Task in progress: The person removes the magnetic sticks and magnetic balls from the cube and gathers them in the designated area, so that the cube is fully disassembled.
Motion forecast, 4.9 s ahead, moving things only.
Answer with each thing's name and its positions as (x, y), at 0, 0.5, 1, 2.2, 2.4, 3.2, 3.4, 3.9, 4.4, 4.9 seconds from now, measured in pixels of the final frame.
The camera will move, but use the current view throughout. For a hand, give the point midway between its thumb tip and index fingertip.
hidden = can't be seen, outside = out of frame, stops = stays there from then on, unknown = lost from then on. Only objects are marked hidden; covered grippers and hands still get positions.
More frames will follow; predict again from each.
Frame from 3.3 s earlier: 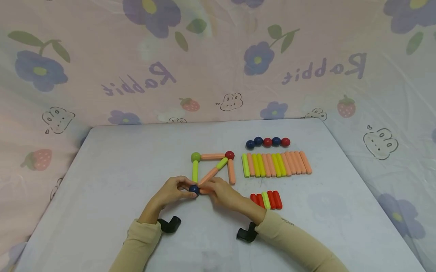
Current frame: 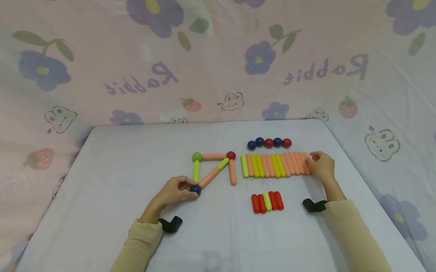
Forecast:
long pink magnetic stick: (233, 172) (228, 175) (225, 175) (246, 164) (265, 162) (314, 160) (315, 161) stops
left hand: (199, 192) (193, 197) (191, 197) (191, 197) (190, 198) (191, 197) (191, 197) (191, 194) (183, 168) (190, 158)
right hand: (312, 157) (247, 168) (228, 167) (246, 161) (266, 160) (317, 157) (319, 159) (315, 159) (263, 173) (201, 201)

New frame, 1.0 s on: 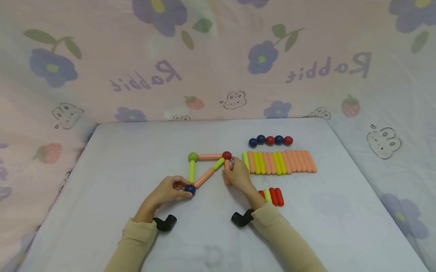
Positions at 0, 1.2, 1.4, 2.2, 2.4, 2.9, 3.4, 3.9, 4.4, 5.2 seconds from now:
long pink magnetic stick: (227, 172) (247, 161) (266, 159) (315, 157) stops
long pink magnetic stick: (211, 157) (210, 156) (210, 157) (210, 157) (210, 157) (210, 157) (210, 157) (210, 157) (209, 157) (195, 160)
short lime green magnetic stick: (219, 164) (218, 163) (219, 163) (219, 163) (219, 163) (219, 163) (219, 163) (219, 163) (218, 163) (206, 158)
long lime green magnetic stick: (192, 172) (192, 173) (192, 173) (192, 173) (192, 173) (192, 173) (192, 173) (192, 173) (192, 174) (198, 184)
dark blue magnetic ball: (190, 190) (190, 190) (190, 190) (191, 191) (190, 190) (191, 190) (191, 191) (191, 191) (193, 193) (214, 194)
green magnetic ball: (193, 156) (193, 157) (192, 157) (192, 157) (192, 157) (192, 157) (192, 157) (193, 156) (192, 159) (185, 172)
red magnetic ball: (227, 156) (226, 155) (226, 156) (226, 156) (226, 156) (226, 156) (226, 156) (226, 156) (225, 154) (204, 148)
left hand: (193, 193) (193, 193) (192, 193) (193, 192) (193, 192) (193, 190) (185, 165) (192, 155) (193, 159) (185, 175)
right hand: (230, 164) (248, 158) (267, 157) (318, 155) (320, 156) (316, 157) (264, 170) (203, 196) (196, 199) (212, 195)

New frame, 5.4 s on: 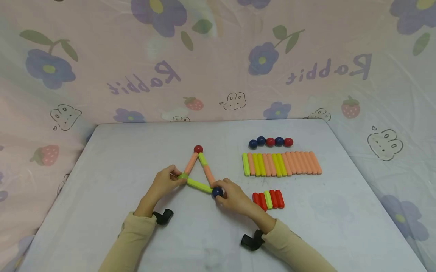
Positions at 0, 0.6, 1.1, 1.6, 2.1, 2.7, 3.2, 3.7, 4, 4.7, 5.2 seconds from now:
dark blue magnetic ball: (217, 193) (226, 185) (226, 184) (226, 182) (233, 175) (243, 145) stops
green magnetic ball: (183, 177) (188, 187) stops
red magnetic ball: (198, 150) (189, 155) stops
left hand: (184, 180) (189, 190) stops
right hand: (216, 194) (224, 189) (225, 188) (225, 186) (228, 177) (243, 145) (245, 142) (233, 149) (213, 166) (206, 171) (206, 168)

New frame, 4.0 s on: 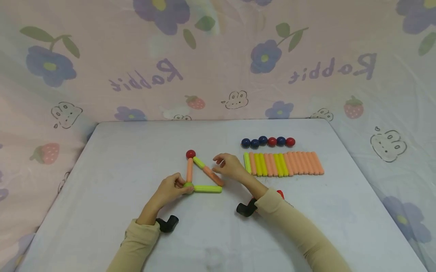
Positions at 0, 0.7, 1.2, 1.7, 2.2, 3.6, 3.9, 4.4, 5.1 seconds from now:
long pink magnetic stick: (213, 176) (209, 172) (211, 170) (232, 165) (241, 163) stops
right hand: (215, 165) (208, 171) (208, 168) (229, 156) (239, 153) (203, 161) (197, 159) (199, 159) (201, 159)

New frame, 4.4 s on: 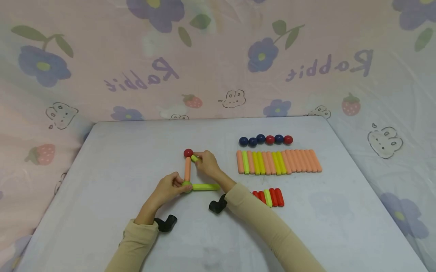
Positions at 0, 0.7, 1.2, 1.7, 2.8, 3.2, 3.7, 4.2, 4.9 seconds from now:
short lime green magnetic stick: (195, 159) (196, 159) (207, 167) (240, 176) (286, 196) stops
long lime green magnetic stick: (206, 187) (206, 187) (206, 187) (206, 187) (206, 187) (206, 187) (206, 187) (203, 187) (198, 186)
right hand: (196, 158) (199, 158) (208, 166) (241, 174) (285, 194) (286, 186) (240, 191) (199, 190) (194, 187)

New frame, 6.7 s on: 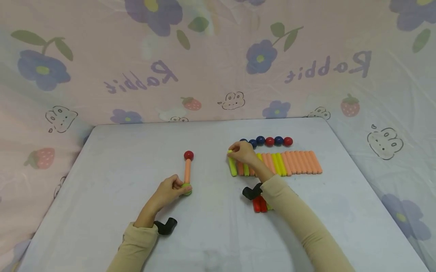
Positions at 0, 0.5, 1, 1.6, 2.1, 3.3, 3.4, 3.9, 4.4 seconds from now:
long pink magnetic stick: (187, 172) (187, 172) (187, 172) (190, 175) (192, 177) (199, 184) stops
green magnetic ball: (187, 189) (187, 189) (187, 189) (194, 193) (202, 191) (216, 184) (216, 183) (218, 180) (225, 159)
red magnetic ball: (189, 156) (189, 156) (189, 156) (187, 159) (184, 163) (181, 184) stops
left hand: (187, 190) (187, 190) (187, 190) (193, 193) (196, 192) (190, 186) stops
right hand: (230, 153) (233, 153) (233, 154) (225, 158) (200, 194) (213, 186) (214, 185) (215, 184) (224, 160)

